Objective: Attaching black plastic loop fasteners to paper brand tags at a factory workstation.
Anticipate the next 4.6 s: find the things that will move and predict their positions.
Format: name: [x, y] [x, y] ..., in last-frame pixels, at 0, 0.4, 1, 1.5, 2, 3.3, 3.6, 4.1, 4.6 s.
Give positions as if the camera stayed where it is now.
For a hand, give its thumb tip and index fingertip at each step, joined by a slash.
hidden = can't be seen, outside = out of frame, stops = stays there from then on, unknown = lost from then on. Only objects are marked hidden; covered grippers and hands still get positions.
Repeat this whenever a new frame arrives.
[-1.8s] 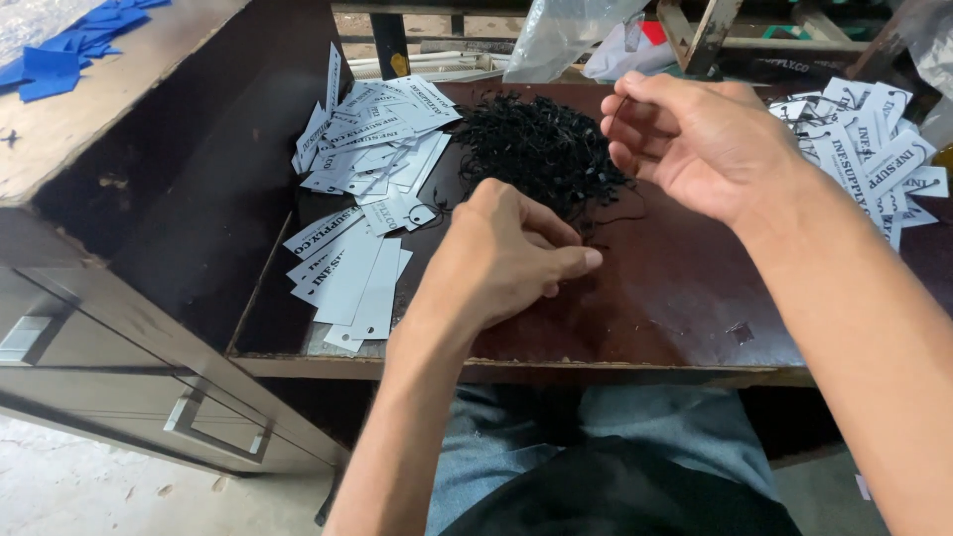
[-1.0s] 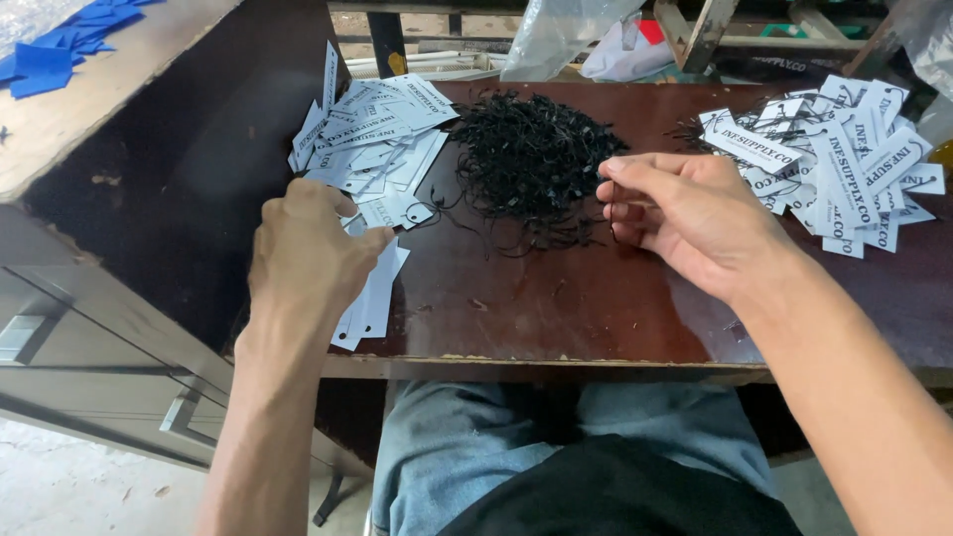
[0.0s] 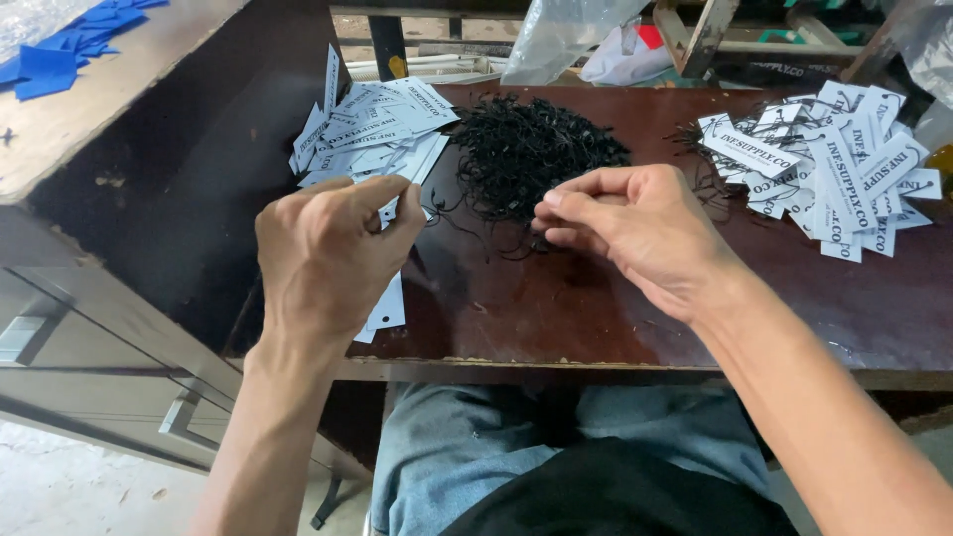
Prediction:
white paper brand tag: hidden [425, 168] [471, 178] [466, 177] [476, 202] [503, 221] [511, 223] [504, 228] [510, 232]
black plastic loop fastener: [543, 225] [525, 227] [522, 228] [513, 227] [527, 215] [528, 235] [530, 229] stops
left hand: [404, 184]/[395, 224] [441, 148]/[423, 194] [449, 173]/[463, 179] [420, 190]/[437, 157] [427, 218]/[435, 194] [523, 213]/[517, 237] [514, 237]/[526, 230] [518, 244]/[531, 222] [511, 250]/[528, 241]
right hand: [547, 202]/[542, 205] [532, 207]/[530, 207] [528, 204]/[527, 208] [517, 206]/[514, 208] [527, 202]/[523, 196] [530, 218]/[524, 224] [531, 214]/[526, 218] [554, 173]/[533, 211] [528, 206]/[534, 227]

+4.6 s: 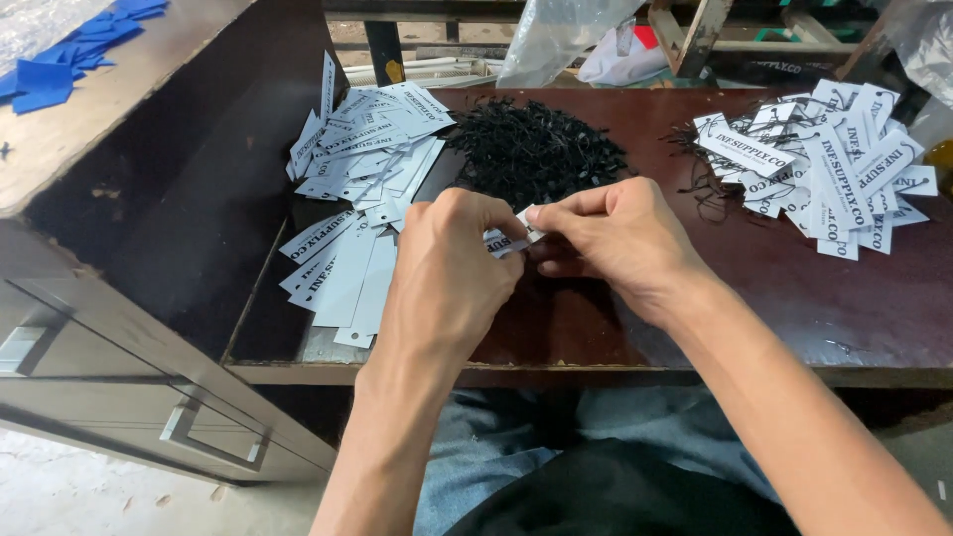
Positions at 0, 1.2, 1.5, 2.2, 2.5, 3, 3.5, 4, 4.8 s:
white paper brand tag: [503, 237] [472, 241] [450, 239] [418, 231] [454, 238] [524, 217] [721, 119] [843, 119] [825, 153]
black plastic loop fastener: [530, 232] [558, 207] [558, 201] [537, 201] [542, 221] [552, 257] [713, 189] hidden hidden
left hand: [504, 255]/[521, 246] [497, 271]/[482, 202] [478, 265]/[459, 202] [447, 254]/[400, 197] [497, 248]/[435, 188] [564, 198]/[471, 159] [506, 208]/[475, 199] [492, 233]/[483, 240] [490, 246]/[489, 235]
right hand: [521, 211]/[527, 232] [615, 168]/[606, 180] [641, 164]/[632, 168] [646, 185]/[640, 193] [577, 255]/[574, 253] [542, 250]/[543, 266] [735, 162]/[730, 173] [855, 134]/[871, 147] [569, 212]/[568, 204]

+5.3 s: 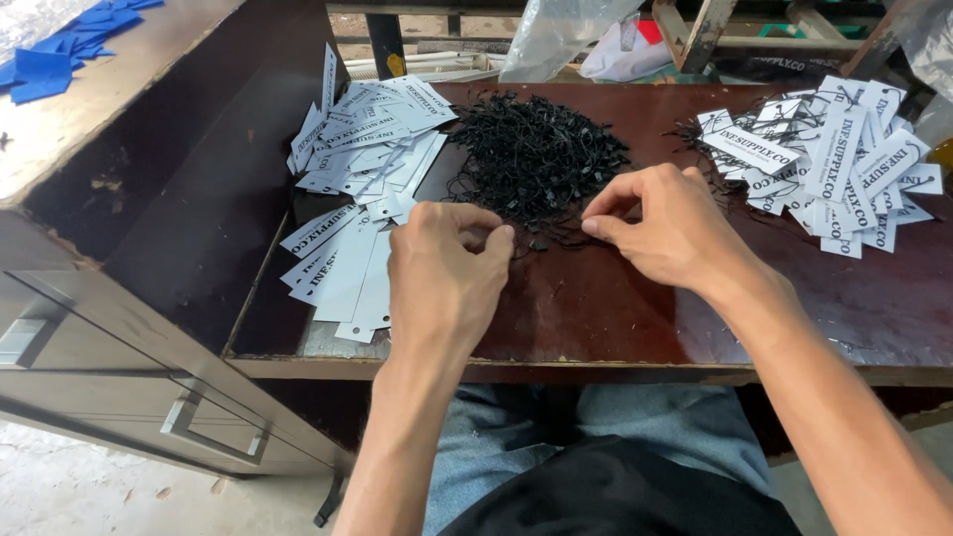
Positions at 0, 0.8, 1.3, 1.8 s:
black plastic loop fastener: [582, 228] [569, 222] [535, 227] [550, 233]
left hand: [502, 238]/[504, 229] [564, 202]/[568, 202] [465, 185]/[461, 185] [476, 182]/[485, 186]
right hand: [588, 225]/[579, 222] [566, 240]/[565, 231] [582, 267]/[589, 268] [598, 229]/[598, 232]

